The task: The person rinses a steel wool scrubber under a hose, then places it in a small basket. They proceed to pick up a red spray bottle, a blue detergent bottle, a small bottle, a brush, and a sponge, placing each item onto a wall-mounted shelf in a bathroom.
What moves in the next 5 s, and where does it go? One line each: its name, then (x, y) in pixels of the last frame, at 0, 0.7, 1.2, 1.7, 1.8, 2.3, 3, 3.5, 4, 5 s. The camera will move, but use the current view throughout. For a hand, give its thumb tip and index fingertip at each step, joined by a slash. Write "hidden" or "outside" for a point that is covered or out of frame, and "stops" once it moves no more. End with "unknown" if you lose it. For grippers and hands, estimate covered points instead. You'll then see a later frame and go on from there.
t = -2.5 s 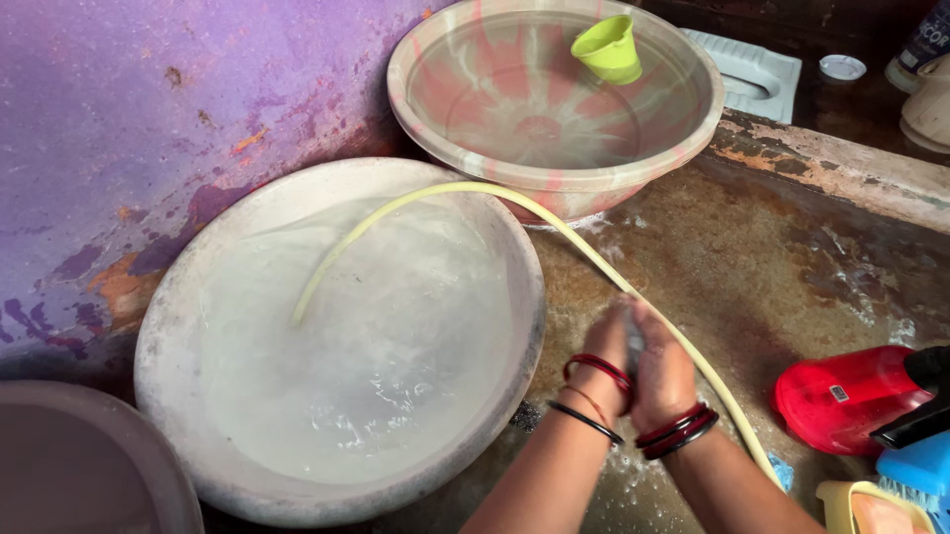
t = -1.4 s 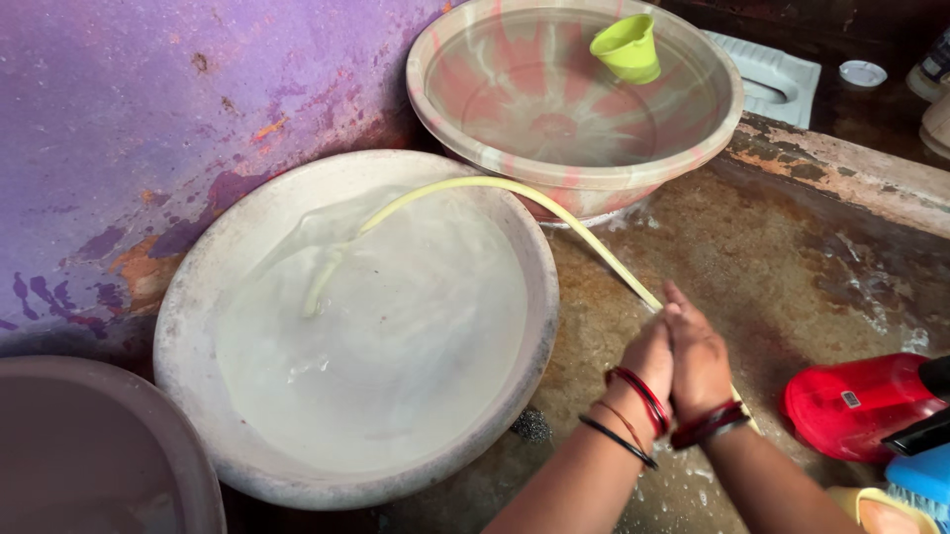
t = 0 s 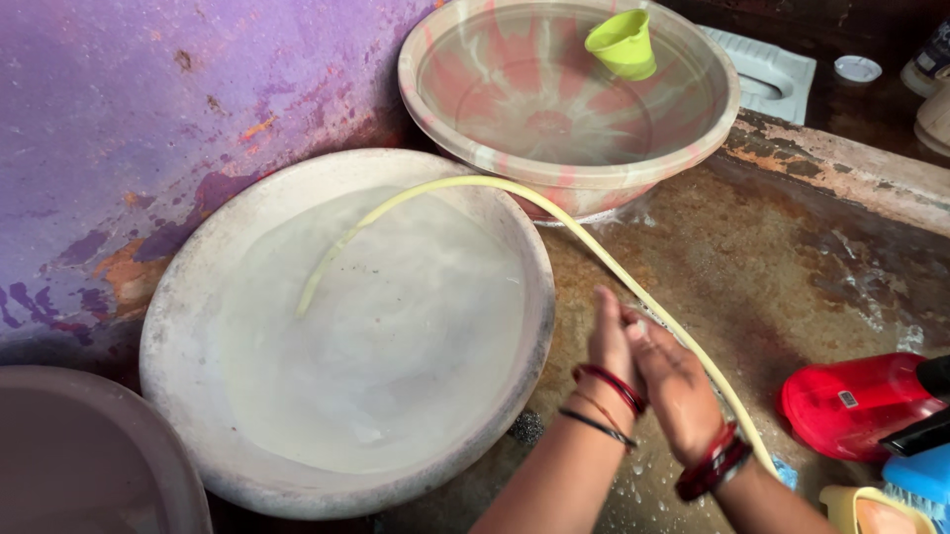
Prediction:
pale green scrubbing cloth: (635, 331) (655, 316) (641, 345) (618, 353) (616, 353) hidden hidden hidden (649, 332) (642, 352)
left hand: (598, 297)/(629, 314) (620, 269)/(638, 291) (560, 254)/(559, 240) (453, 297)/(477, 294) (538, 272)/(561, 293) (623, 286)/(643, 294) (646, 302)/(678, 306) (652, 307)/(678, 306) (575, 284)/(630, 306) (527, 273)/(526, 269)
right hand: (644, 342)/(626, 326) (635, 304)/(636, 321) (669, 298)/(637, 316) (652, 329)/(619, 330) (647, 330)/(616, 325) (644, 299)/(624, 286) (672, 291)/(668, 286) (659, 295)/(660, 275) (628, 325)/(623, 323) (658, 308)/(646, 335)

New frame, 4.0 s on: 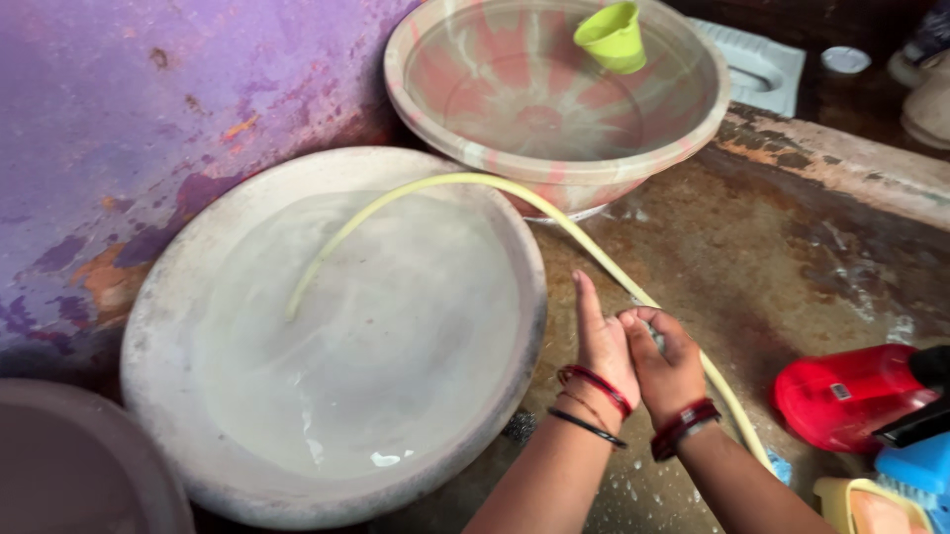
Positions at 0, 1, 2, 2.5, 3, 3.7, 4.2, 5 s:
pale green scrubbing cloth: (650, 329) (644, 345) (641, 341) (629, 343) (649, 346) (655, 394) (659, 420) outside
left hand: (575, 281)/(631, 303) (526, 269)/(526, 264) (615, 297)/(627, 311) (580, 300)/(635, 328) (573, 333)/(527, 294) (565, 410)/(566, 383) (559, 414)/(562, 390) outside/(873, 519)
right hand: (629, 322)/(624, 320) (659, 304)/(647, 332) (647, 310)/(634, 304) (623, 344)/(616, 326) (611, 334)/(607, 347) (612, 329)/(609, 368) (646, 386)/(648, 382) outside

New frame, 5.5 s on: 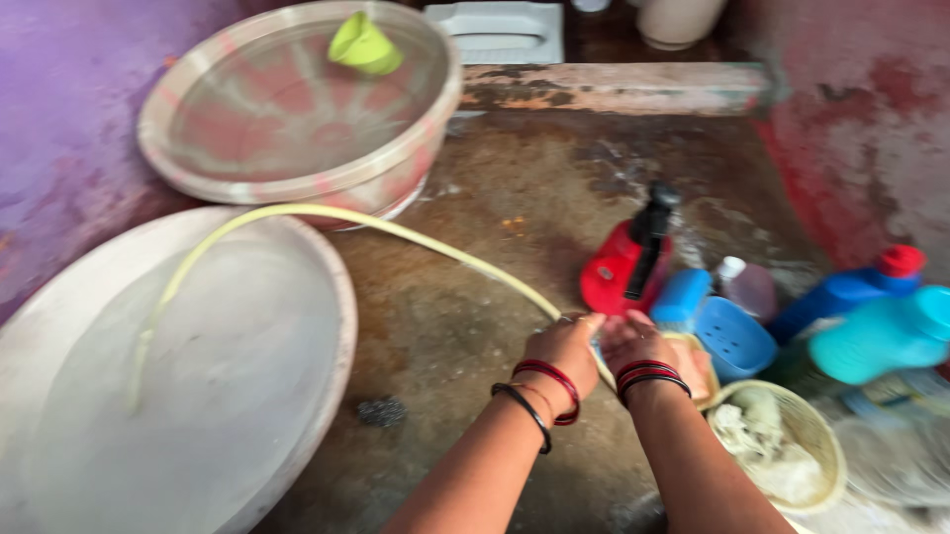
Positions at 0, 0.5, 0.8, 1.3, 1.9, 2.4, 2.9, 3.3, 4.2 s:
steel wool scrubber: (382, 411) (382, 411) (394, 377) (420, 305) (415, 286) (420, 280) (429, 289) (412, 251) (404, 270)
left hand: (589, 344)/(603, 324) (370, 343)/(385, 334) (367, 339)/(379, 332) (309, 335)/(309, 328) (382, 229)/(396, 242) (285, 350)/(310, 346) (400, 232)/(405, 240) (371, 369)/(377, 313) (358, 365)/(380, 326)
right hand: (630, 321)/(633, 311) (411, 394)/(402, 372) (379, 421)/(391, 404) (431, 279)/(421, 285) (420, 257)/(414, 264) (429, 257)/(429, 261) (431, 263)/(427, 263) (422, 264)/(420, 235) (417, 285)/(413, 265)

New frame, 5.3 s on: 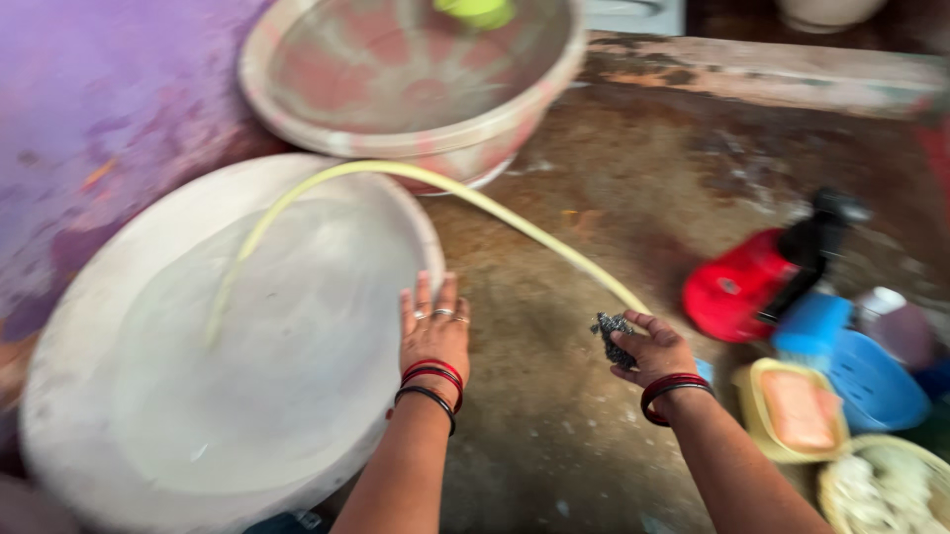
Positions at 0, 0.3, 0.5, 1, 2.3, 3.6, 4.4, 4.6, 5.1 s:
steel wool scrubber: (616, 338) (748, 371) (895, 418) (866, 430) (607, 304) stops
small cream plastic basket: (891, 492) (891, 492) (891, 492) (891, 492) (852, 452) (596, 328) stops
left hand: (449, 338)/(461, 299) (691, 363)/(692, 344) (833, 415)/(829, 389) (864, 419)/(854, 393) (819, 396)/(808, 378) (545, 372)/(553, 330) (560, 358)/(562, 318) (552, 356)/(555, 320) (560, 352)/(554, 327)
right hand: (615, 334)/(622, 315) (751, 370)/(771, 356) (881, 414)/(916, 420) (889, 434)/(931, 446) (917, 426)/(911, 405) (712, 373)/(703, 348) (746, 392)/(746, 358) (755, 396)/(759, 368) (739, 389)/(730, 362)

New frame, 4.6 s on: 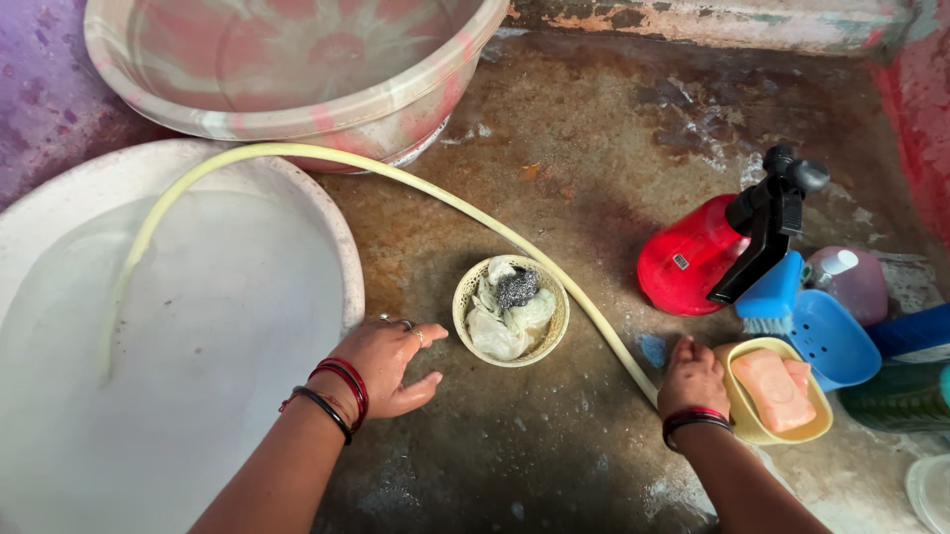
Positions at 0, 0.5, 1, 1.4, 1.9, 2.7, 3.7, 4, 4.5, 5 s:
small blue soap piece: (652, 350) (650, 344) (648, 340) (648, 339) (638, 309) (543, 330) stops
left hand: (434, 376)/(438, 329) (444, 369)/(440, 337) (445, 362)/(437, 335) (445, 363)/(438, 335) (444, 365)/(438, 337) (442, 373)/(437, 347) (431, 350)/(425, 330) (286, 310)/(283, 302) (257, 352)/(301, 349) (230, 297)/(249, 294)
right hand: (678, 367)/(681, 334) (661, 362)/(652, 332) (665, 369)/(656, 354) (672, 361)/(664, 352) (640, 306)/(642, 298) (651, 314)/(642, 306) (664, 327)/(654, 330) (542, 306)/(535, 316) (423, 331)/(422, 335) (365, 298)/(379, 294)

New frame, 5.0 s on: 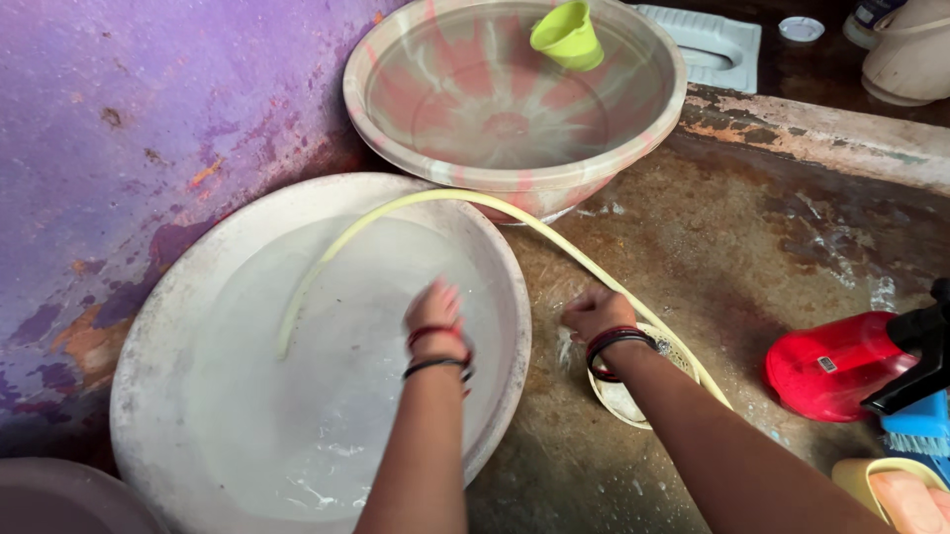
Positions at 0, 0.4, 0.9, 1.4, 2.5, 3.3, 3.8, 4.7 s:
left hand: (444, 285)/(448, 288) (459, 299)/(479, 304) (482, 240)/(482, 236) (464, 267)/(491, 272) (534, 221)/(561, 238) (570, 211)/(574, 229) (429, 305)/(435, 304) (632, 190)/(606, 209)
right hand: (558, 317)/(570, 317) (590, 302)/(572, 312) (578, 284)/(590, 293) (572, 277)/(558, 277) (585, 236)/(557, 249) (584, 238)/(570, 240) (583, 245)/(573, 261) (621, 199)/(586, 206)

